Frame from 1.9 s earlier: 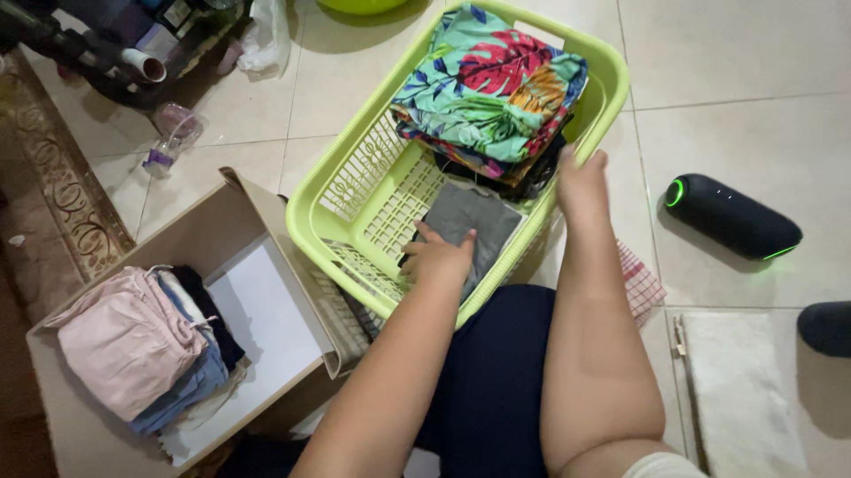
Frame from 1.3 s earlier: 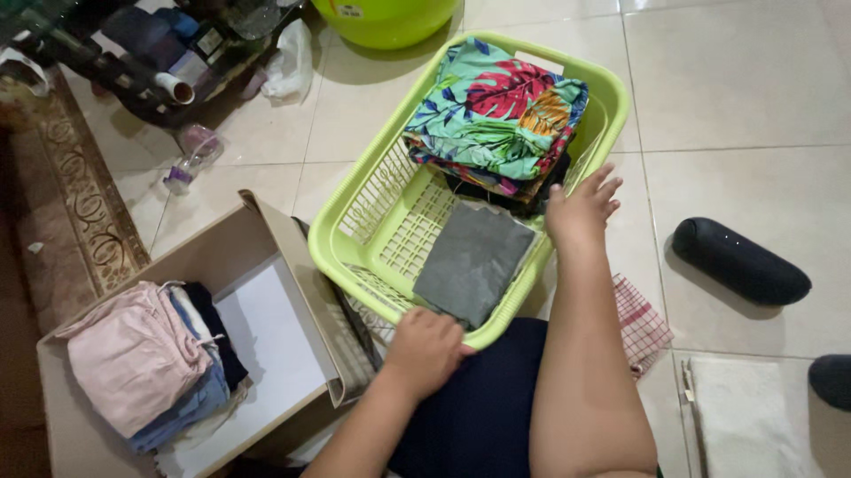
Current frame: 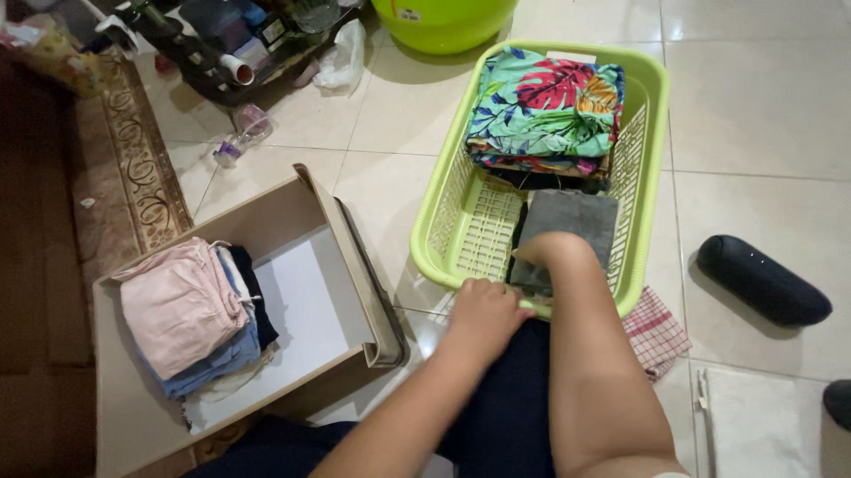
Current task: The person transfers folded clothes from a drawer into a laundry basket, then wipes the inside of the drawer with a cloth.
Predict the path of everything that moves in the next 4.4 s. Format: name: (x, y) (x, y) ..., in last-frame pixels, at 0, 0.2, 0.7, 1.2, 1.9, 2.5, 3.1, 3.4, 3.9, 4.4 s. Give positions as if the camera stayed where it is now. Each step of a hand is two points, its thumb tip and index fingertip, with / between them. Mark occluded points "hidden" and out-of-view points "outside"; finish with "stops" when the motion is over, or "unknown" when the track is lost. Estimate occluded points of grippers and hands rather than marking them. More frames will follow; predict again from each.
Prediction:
folded pink drawstring shorts: (179, 304) (179, 304) (179, 304) (179, 304) (187, 296) (194, 291) (406, 186) (514, 209) (468, 219) (460, 235)
left hand: (532, 314)/(511, 305) (385, 291)/(379, 281) (145, 346)/(150, 348) (197, 327)/(164, 343) (186, 313)/(180, 311) (134, 316)/(148, 286) (274, 293)/(281, 271) (359, 325)/(364, 311) (437, 283)/(415, 231) (450, 266)/(481, 239)
right hand: (514, 256)/(526, 270) (524, 251)/(547, 260) (363, 325)/(350, 288) (222, 376)/(212, 342) (229, 344)/(185, 312) (242, 277)/(242, 289) (426, 205)/(434, 181) (511, 207)/(526, 194) (479, 216)/(482, 204) (490, 233)/(523, 220)

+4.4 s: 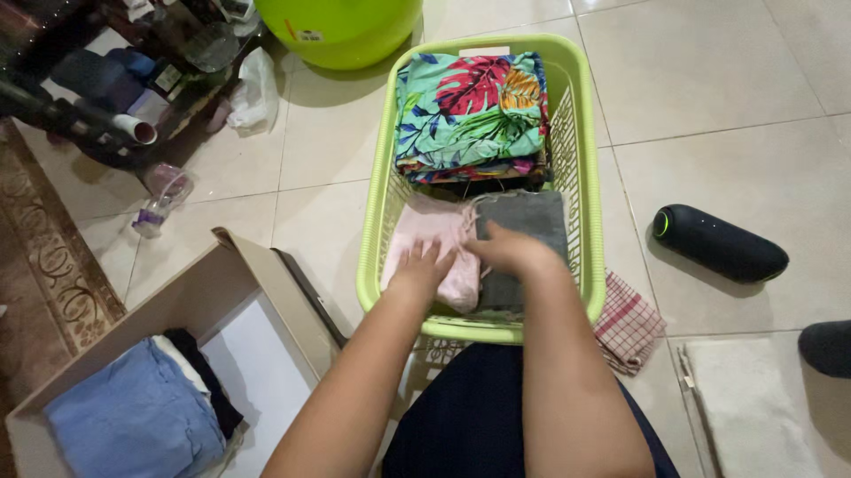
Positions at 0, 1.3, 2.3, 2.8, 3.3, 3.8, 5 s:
folded blue and cream clothes: (136, 414) (136, 414) (136, 414) (136, 414) (166, 414) (171, 414) (161, 380)
left hand: (429, 286)/(454, 250) (486, 302)/(468, 251) (200, 475)/(195, 459) (181, 444)/(162, 454) (166, 437)/(133, 458) (164, 438)/(151, 445) (24, 464)/(45, 418)
right hand: (463, 245)/(492, 221) (480, 238)/(498, 223) (481, 225)/(497, 201) (260, 472)/(240, 452) (207, 444)/(171, 420) (216, 435)/(189, 419) (209, 343)/(210, 341)

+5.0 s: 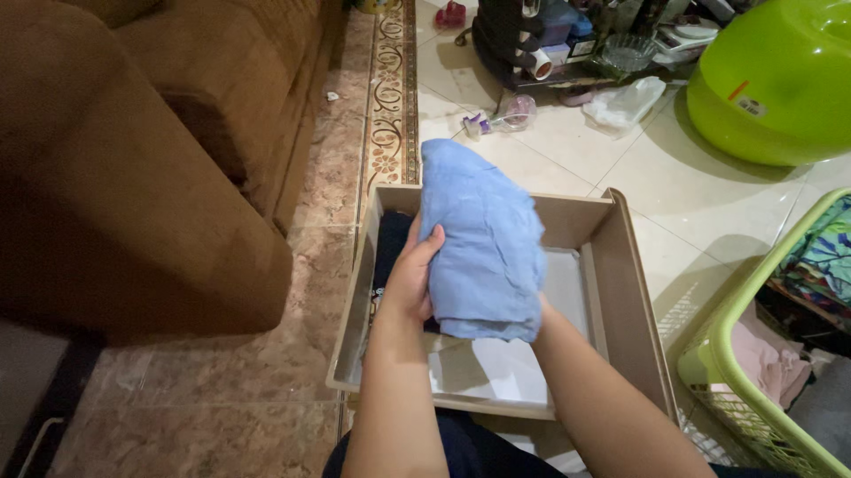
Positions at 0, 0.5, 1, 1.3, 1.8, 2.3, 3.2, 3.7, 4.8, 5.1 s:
folded blue and cream clothes: (481, 243) (554, 276) (636, 377) (681, 382) (831, 375) (784, 360) (742, 356) (733, 356) (732, 363) (714, 355)
left hand: (438, 227)/(441, 202) (491, 245)/(494, 231) (595, 367)/(582, 332) (620, 376)/(596, 326) (782, 350)/(806, 304) (736, 345)/(770, 324) (758, 389)/(728, 349) (732, 389)/(730, 338) (770, 332)/(785, 307) (731, 379)/(755, 363)
right hand: (502, 244)/(488, 240) (662, 255)/(585, 249) (664, 376)/(671, 333) (709, 384)/(713, 333) (798, 381)/(824, 363) (758, 378)/(812, 358) (781, 407)/(769, 401) (832, 410)/(819, 408) (800, 402)/(797, 399) (807, 401)/(803, 400)

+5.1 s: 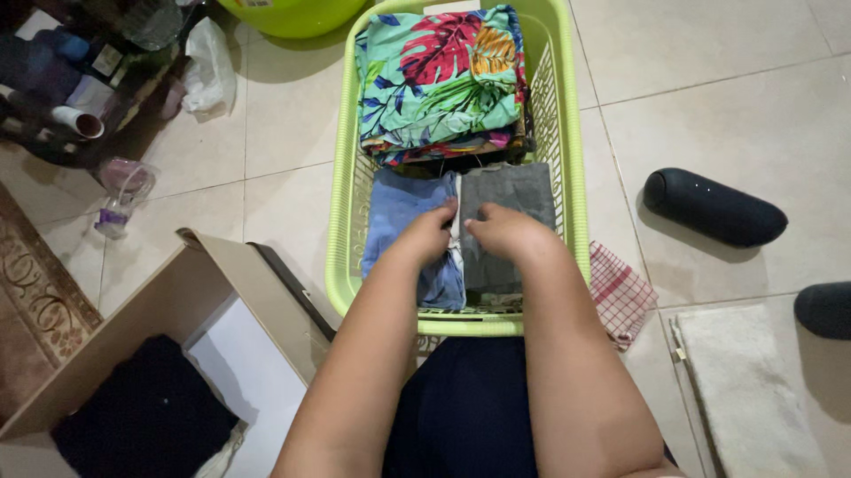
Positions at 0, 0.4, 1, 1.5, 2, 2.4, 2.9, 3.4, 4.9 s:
black shirt with round yellow logo: (146, 414) (146, 414) (146, 414) (146, 414) (146, 414) (146, 414) (146, 414) (134, 420) (225, 445)
left hand: (451, 230)/(459, 198) (471, 236)/(474, 207) (464, 241)/(438, 224) (247, 362)/(248, 348) (118, 462)/(117, 459) (78, 477)/(94, 464) outside outside outside/(143, 437)
right hand: (466, 224)/(484, 210) (465, 227)/(489, 215) (460, 228)/(479, 205) (467, 209)/(476, 193) (342, 309)/(326, 279) outside outside/(96, 448) (128, 472)/(104, 433) (261, 407)/(253, 355)

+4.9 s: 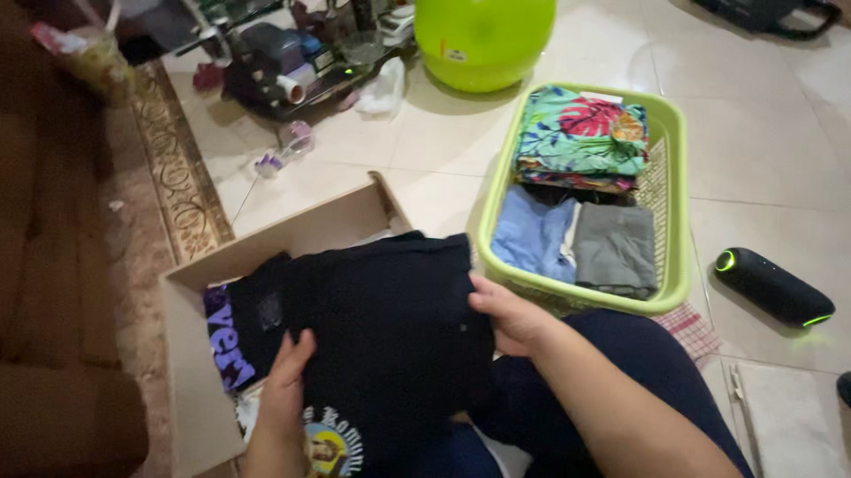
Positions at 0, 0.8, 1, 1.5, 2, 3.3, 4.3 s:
black shirt with round yellow logo: (386, 339) (538, 249) (548, 246) (558, 251) (553, 258) (537, 225) (537, 225)
left hand: (306, 326)/(319, 308) (502, 234)/(487, 190) (514, 225)/(502, 184) (507, 247)/(526, 227) (508, 264)/(533, 236) (145, 357)/(139, 352) (143, 358)/(155, 349)
right hand: (472, 297)/(439, 273) (583, 247)/(610, 213) (586, 258)/(621, 221) (604, 259)/(611, 209) (573, 256)/(588, 209) (532, 272)/(534, 253) (226, 440)/(248, 439)

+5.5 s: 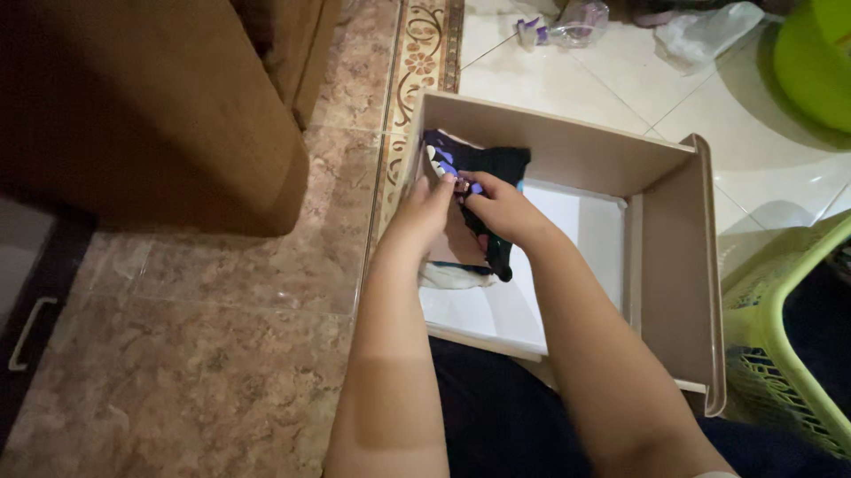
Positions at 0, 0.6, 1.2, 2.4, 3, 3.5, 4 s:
black shirt with purple lettering: (479, 193) (512, 217) (655, 318) (816, 353) (823, 359) outside outside
left hand: (451, 175)/(436, 177) (487, 195)/(496, 208) (621, 295)/(628, 294) (781, 331)/(787, 306) (770, 334)/(760, 325) (742, 340)/(762, 339) (748, 334)/(768, 333)
right hand: (466, 199)/(458, 179) (585, 254)/(582, 222) (738, 348)/(720, 291) (840, 387)/outside (849, 380)/outside outside outside

